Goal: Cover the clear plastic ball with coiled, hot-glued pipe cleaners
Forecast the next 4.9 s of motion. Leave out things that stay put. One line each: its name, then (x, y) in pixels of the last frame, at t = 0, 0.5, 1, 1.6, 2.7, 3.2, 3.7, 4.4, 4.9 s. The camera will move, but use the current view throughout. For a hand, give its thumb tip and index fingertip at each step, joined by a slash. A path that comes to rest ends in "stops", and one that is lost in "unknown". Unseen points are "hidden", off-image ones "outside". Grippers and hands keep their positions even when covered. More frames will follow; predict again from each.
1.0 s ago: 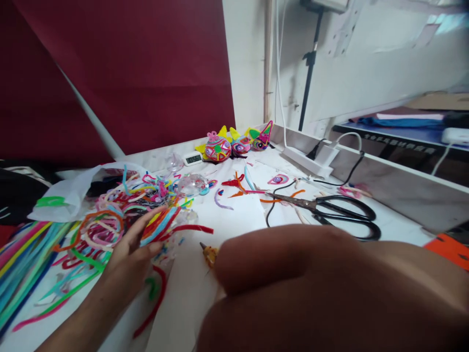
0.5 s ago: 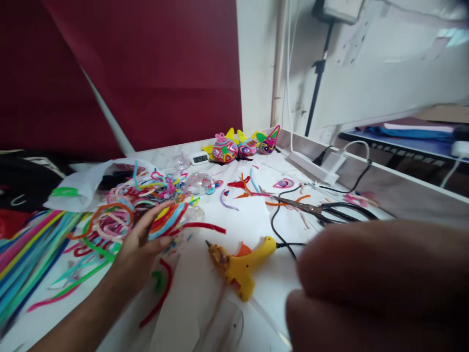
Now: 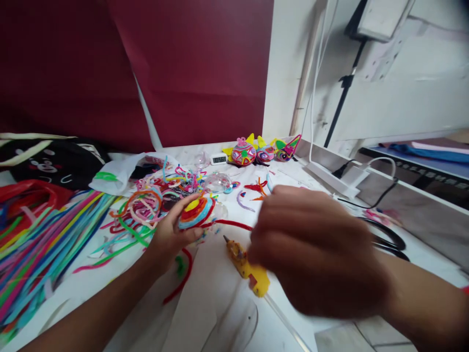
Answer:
clear plastic ball with coiled pipe cleaners: (199, 215) (191, 210) (191, 211) (186, 207) (204, 224) stops
yellow hot glue gun: (248, 267) (248, 267) (248, 267) (254, 243) hidden (259, 229) (258, 235) (258, 236) (260, 232)
left hand: (208, 228)/(199, 197) (198, 218)/(190, 193) (198, 219)/(190, 193) (194, 215)/(184, 189) (209, 238)/(204, 199) stops
right hand: (258, 244)/(255, 278) (266, 230)/(252, 231) (275, 267)/(252, 260) (279, 253)/(259, 243) unknown

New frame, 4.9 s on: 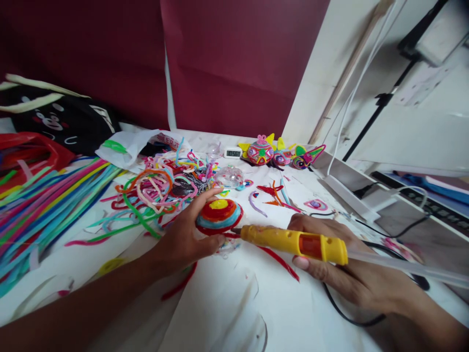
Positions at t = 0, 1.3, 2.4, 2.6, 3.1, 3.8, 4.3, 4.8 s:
yellow hot glue gun: (294, 242) (289, 249) (298, 237) (299, 235) (300, 232) (299, 243) (300, 232) (298, 241)
right hand: (295, 260)/(294, 254) (289, 263)/(290, 263) (298, 251)/(298, 251) (297, 250)/(299, 249) (300, 249)/(292, 241) (300, 256)/(300, 254) (303, 254)/(301, 249) (297, 254)/(299, 252)

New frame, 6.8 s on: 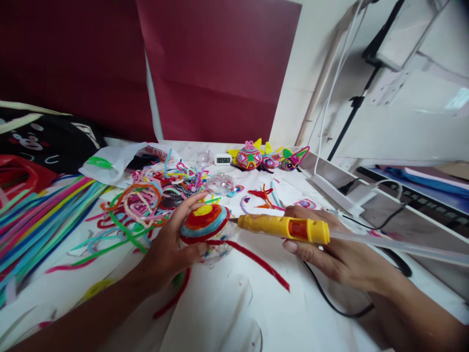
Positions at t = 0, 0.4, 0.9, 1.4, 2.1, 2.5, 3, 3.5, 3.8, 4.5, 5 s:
clear plastic ball with coiled pipe cleaners: (206, 226) (206, 226) (206, 227) (207, 226) (206, 226) (196, 214) (203, 222) (214, 235) (218, 242) (223, 249) (226, 255)
yellow hot glue gun: (283, 228) (282, 228) (283, 231) (283, 230) (283, 224) (259, 237) (260, 262) stops
left hand: (212, 241)/(205, 197) (213, 241)/(206, 195) (212, 242)/(204, 194) (212, 243)/(204, 194) (212, 242)/(204, 194) (205, 227)/(185, 183) (213, 234)/(195, 191) (220, 252)/(209, 200) (217, 258)/(214, 203) (226, 271)/(220, 208) (226, 279)/(223, 209)
right hand: (286, 240)/(289, 243) (285, 240)/(287, 243) (285, 244)/(290, 245) (285, 246)/(287, 246) (284, 238)/(291, 240) (269, 247)/(262, 236) (258, 259)/(252, 229) (266, 244)/(258, 245) (263, 235)/(260, 240) (260, 239)/(259, 248) (253, 246)/(255, 250)

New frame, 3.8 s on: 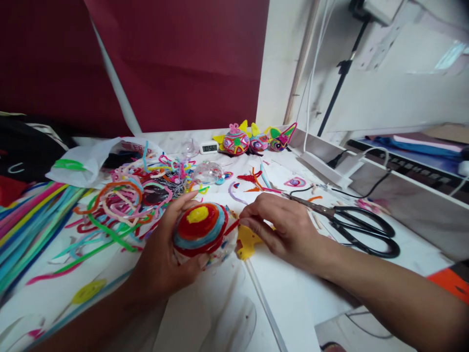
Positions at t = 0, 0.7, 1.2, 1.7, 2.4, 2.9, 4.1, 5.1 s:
clear plastic ball with coiled pipe cleaners: (203, 232) (206, 238) (208, 244) (211, 250) (206, 254) (207, 261) (213, 231) (208, 236)
left hand: (205, 247)/(194, 193) (211, 259)/(198, 197) (211, 267)/(201, 198) (205, 284)/(208, 204) (196, 284)/(207, 203) (195, 299)/(199, 205) (220, 253)/(209, 204) (216, 250)/(213, 209)
right hand: (244, 219)/(242, 225) (241, 224)/(242, 232) (236, 231)/(239, 235) (232, 250)/(245, 229) (233, 253)/(231, 222) (243, 262)/(226, 217) (222, 268)/(233, 214) (232, 248)/(233, 254)

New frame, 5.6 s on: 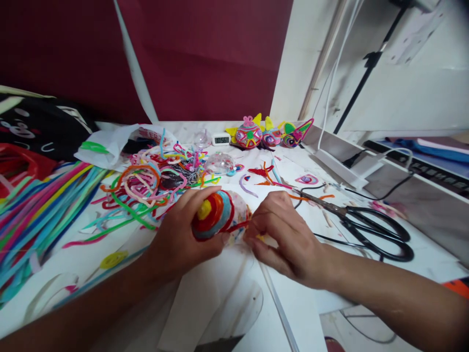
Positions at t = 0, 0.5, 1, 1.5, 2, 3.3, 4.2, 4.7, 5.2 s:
clear plastic ball with coiled pipe cleaners: (218, 216) (219, 218) (220, 218) (217, 215) (208, 204) (208, 202) (205, 197) stops
yellow hot glue gun: (259, 239) (259, 239) (259, 239) (259, 239) (259, 239) hidden (250, 213) (246, 216) (265, 215)
left hand: (224, 230)/(224, 193) (228, 230)/(227, 193) (227, 228)/(223, 193) (223, 225)/(218, 189) (217, 212)/(207, 181) (218, 206)/(206, 179) (218, 210)/(202, 175) stops
right hand: (250, 234)/(252, 242) (244, 229)/(246, 230) (241, 223)/(243, 233) (248, 230)/(250, 240) (276, 222)/(258, 218) unknown

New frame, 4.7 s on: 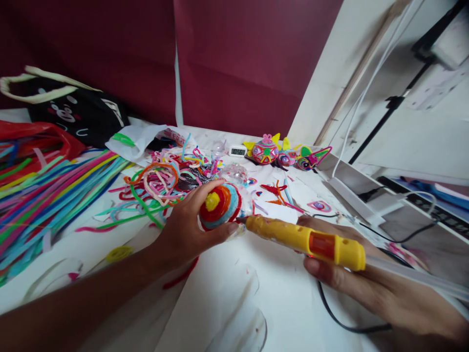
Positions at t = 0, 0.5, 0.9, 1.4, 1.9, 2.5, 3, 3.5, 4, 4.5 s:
yellow hot glue gun: (303, 241) (304, 239) (306, 236) (311, 233) (311, 233) (317, 226) (315, 235) (321, 225) (322, 229) (319, 239)
right hand: (322, 250)/(297, 276) (301, 261)/(290, 263) (321, 246)/(294, 271) (320, 247)/(291, 251) (311, 266)/(298, 260) (310, 257)/(301, 255) (306, 262)/(300, 261) (312, 254)/(299, 256) (312, 256)/(306, 261) (309, 265)/(317, 270)

